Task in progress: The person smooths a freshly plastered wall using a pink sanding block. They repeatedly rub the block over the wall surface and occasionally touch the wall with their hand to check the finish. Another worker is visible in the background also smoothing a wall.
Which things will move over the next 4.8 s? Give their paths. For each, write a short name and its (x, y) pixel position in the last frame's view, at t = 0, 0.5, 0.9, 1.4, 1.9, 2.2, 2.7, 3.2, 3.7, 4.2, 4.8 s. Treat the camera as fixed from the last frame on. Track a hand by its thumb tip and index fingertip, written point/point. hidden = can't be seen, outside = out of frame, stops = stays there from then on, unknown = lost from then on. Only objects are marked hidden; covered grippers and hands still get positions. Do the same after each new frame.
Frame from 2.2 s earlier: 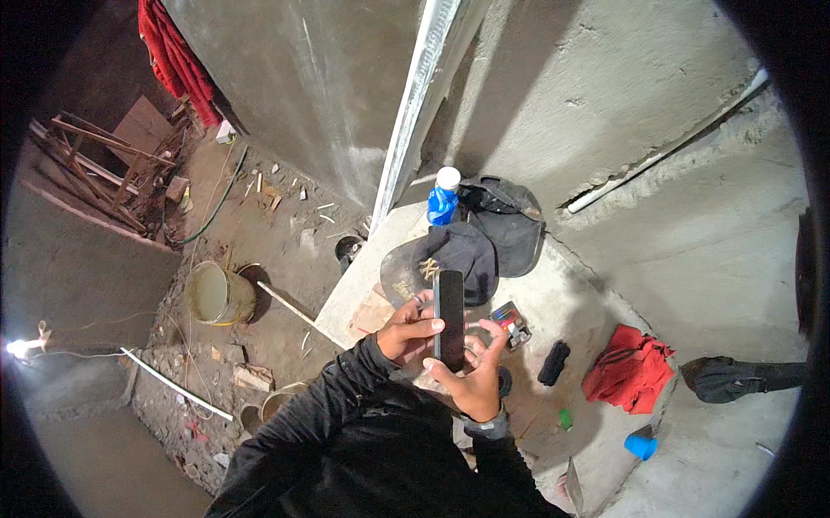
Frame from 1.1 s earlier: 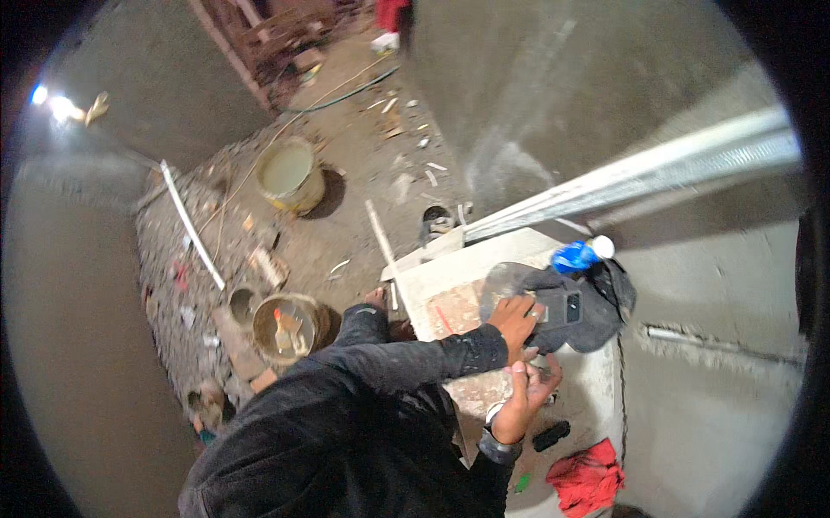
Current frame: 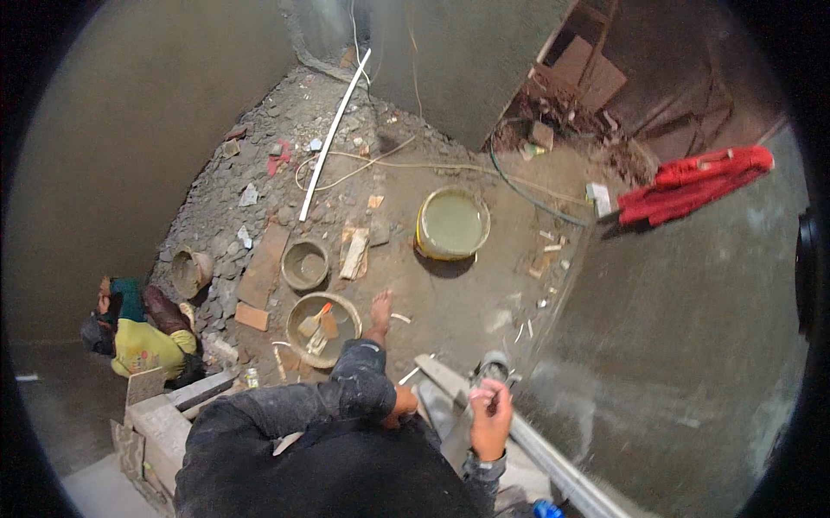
left hand: (389, 426)/(395, 418) (368, 344)/(376, 330) (367, 281)/(360, 271) (361, 155)/(360, 155) (320, 116)/(325, 115) (261, 113)/(265, 115) (175, 103)/(173, 114) (156, 94)/(159, 73) (152, 104)/(162, 82) (153, 147)/(157, 132) (176, 212)/(164, 218)
right hand: (473, 393)/(483, 383) (432, 216)/(439, 202) (352, 170)/(354, 159) (362, 77)/(363, 75) (312, 44)/(312, 44) (290, 58)/(292, 59) (327, 121)/(332, 124) (277, 116)/(281, 116) (267, 130)/(273, 132) (238, 162)/(249, 168) (246, 146)/(250, 154)

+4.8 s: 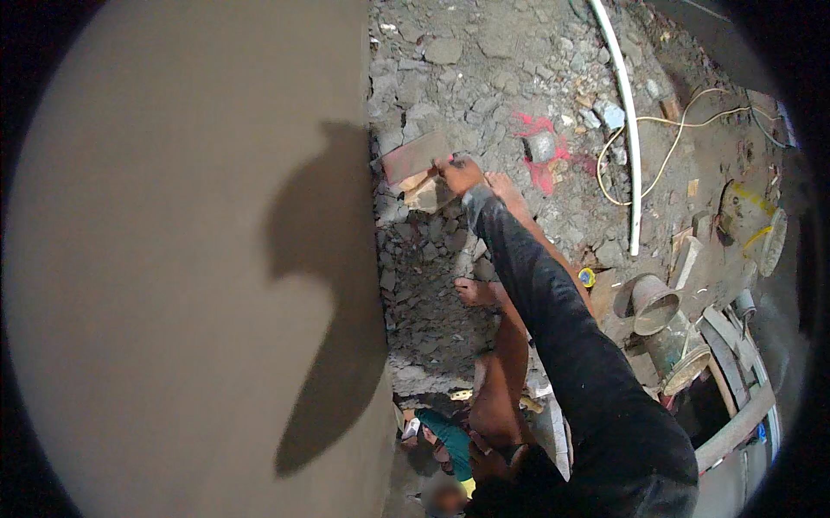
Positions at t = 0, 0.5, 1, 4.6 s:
pink sanding block with wooden handle: (415, 157) (446, 217) hidden hidden
left hand: (528, 442)/(473, 434) (511, 432)/(464, 409) outside unknown
right hand: (432, 162)/(446, 168) (483, 216)/(489, 190) outside unknown

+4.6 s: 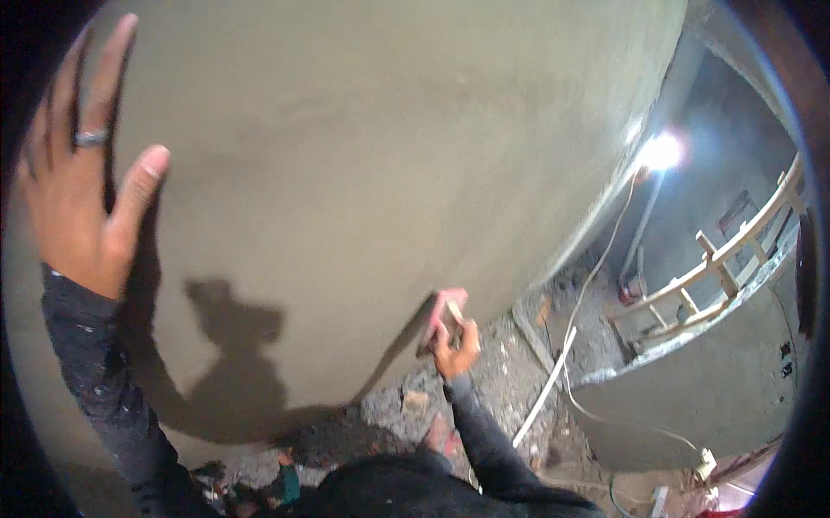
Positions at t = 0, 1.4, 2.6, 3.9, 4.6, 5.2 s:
pink sanding block with wooden handle: (444, 320) (481, 485) (470, 300) (511, 211) (449, 298) (407, 353)
left hand: (142, 144)/(129, 32) (434, 298)/(472, 265) (330, 487)/(314, 481) (362, 480)/(350, 475) (358, 456)/(354, 452) (323, 469)/(322, 461)
right hand: (447, 315)/(459, 308) (486, 485)/(503, 483) (475, 299)/(484, 291) (506, 222)/(518, 216) (445, 307)/(454, 297) (409, 356)/(418, 350)

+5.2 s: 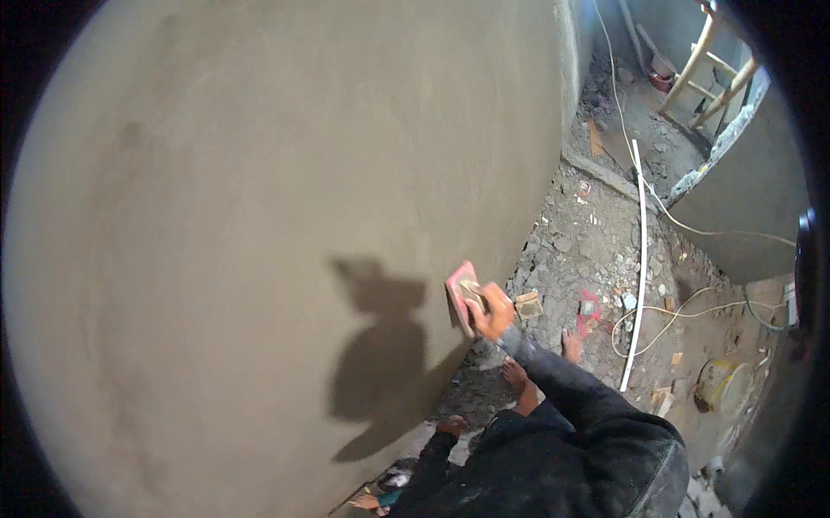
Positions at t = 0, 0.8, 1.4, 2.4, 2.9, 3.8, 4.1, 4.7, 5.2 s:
pink sanding block with wooden handle: (464, 297) (429, 206) (546, 298) (580, 254) (577, 298) (588, 331) (583, 337) (574, 225) (593, 185)
left hand: (474, 426)/(470, 417) (455, 421)/(455, 422) (464, 410)/(463, 411) (535, 419)/(530, 426) (514, 377)/(492, 373) (502, 405)/(494, 404) (506, 392)/(500, 385) (506, 343)/(503, 336) (511, 302)/(512, 292)
right hand: (469, 298)/(473, 287) (434, 211)/(449, 194) (550, 290)/(561, 279) (591, 272)/(582, 252) (588, 303)/(582, 294) (591, 335)/(586, 327) (588, 337)/(583, 331) (584, 223)/(581, 220) (597, 191)/(603, 183)

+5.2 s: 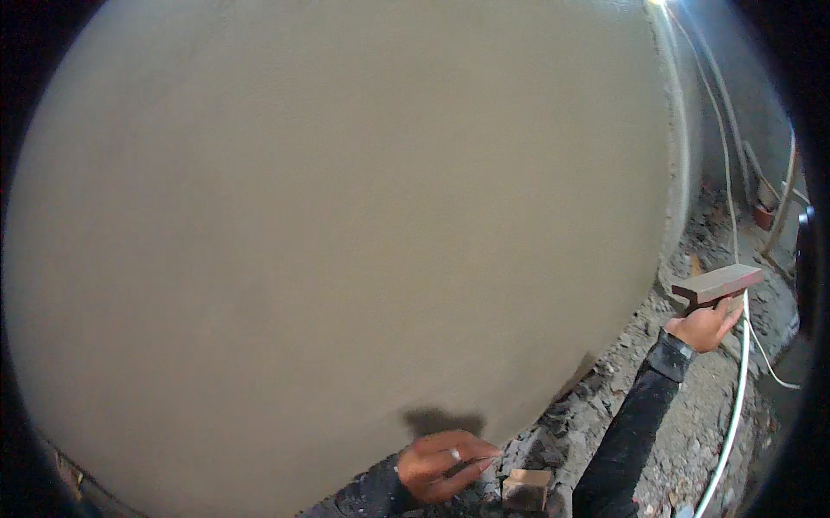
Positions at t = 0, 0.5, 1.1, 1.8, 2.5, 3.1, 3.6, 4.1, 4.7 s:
pink sanding block with wooden handle: (716, 285) (697, 268) (688, 269) (692, 281) hidden hidden (787, 311) hidden outside
left hand: (482, 470)/(495, 449) (249, 341)/(170, 209) (284, 270)/(223, 161) (251, 249)/(188, 87) outside unknown
right hand: (722, 296)/(731, 285) (674, 281)/(700, 267) (699, 282)/(708, 270) (684, 283)/(703, 266) (422, 499)/(400, 476) (470, 448)/(455, 422) unknown

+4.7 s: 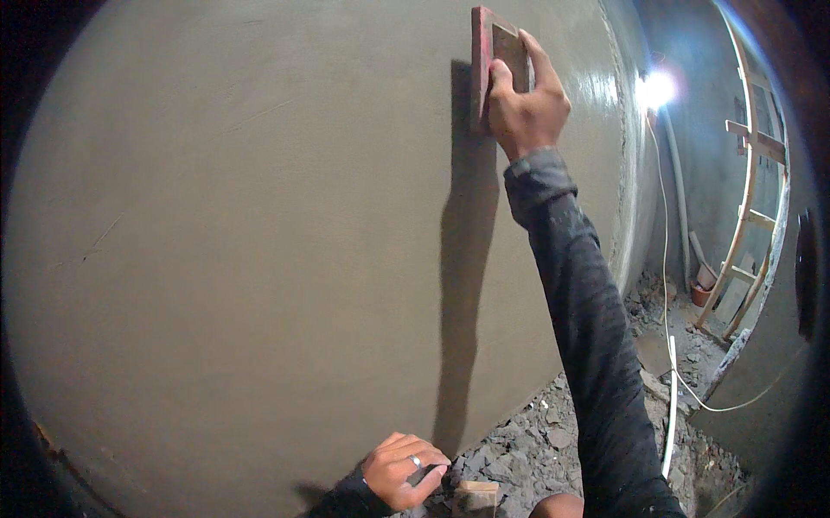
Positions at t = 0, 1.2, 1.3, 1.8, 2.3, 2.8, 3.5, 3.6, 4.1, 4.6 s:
pink sanding block with wooden handle: (499, 71) (459, 79) (454, 43) (474, 119) (465, 262) (383, 371) (418, 400) (435, 336) (403, 417) (344, 273)
left hand: (441, 469)/(446, 463) (460, 506)/(466, 498) (462, 490)/(467, 485) (310, 368)/(312, 362) (307, 370)/(308, 363) (321, 363)/(324, 353) (386, 379)/(391, 367) (375, 368)/(381, 357) (352, 368)/(356, 357) (292, 377)/(289, 359)
right hand: (499, 62)/(521, 34) (448, 60)/(482, 35) (450, 19)/(469, 2) (465, 103)/(496, 77) (467, 265)/(486, 234) (385, 405)/(382, 373) (428, 410)/(424, 387) (441, 359)/(447, 334) (413, 441)/(403, 414) (350, 299)/(347, 263)

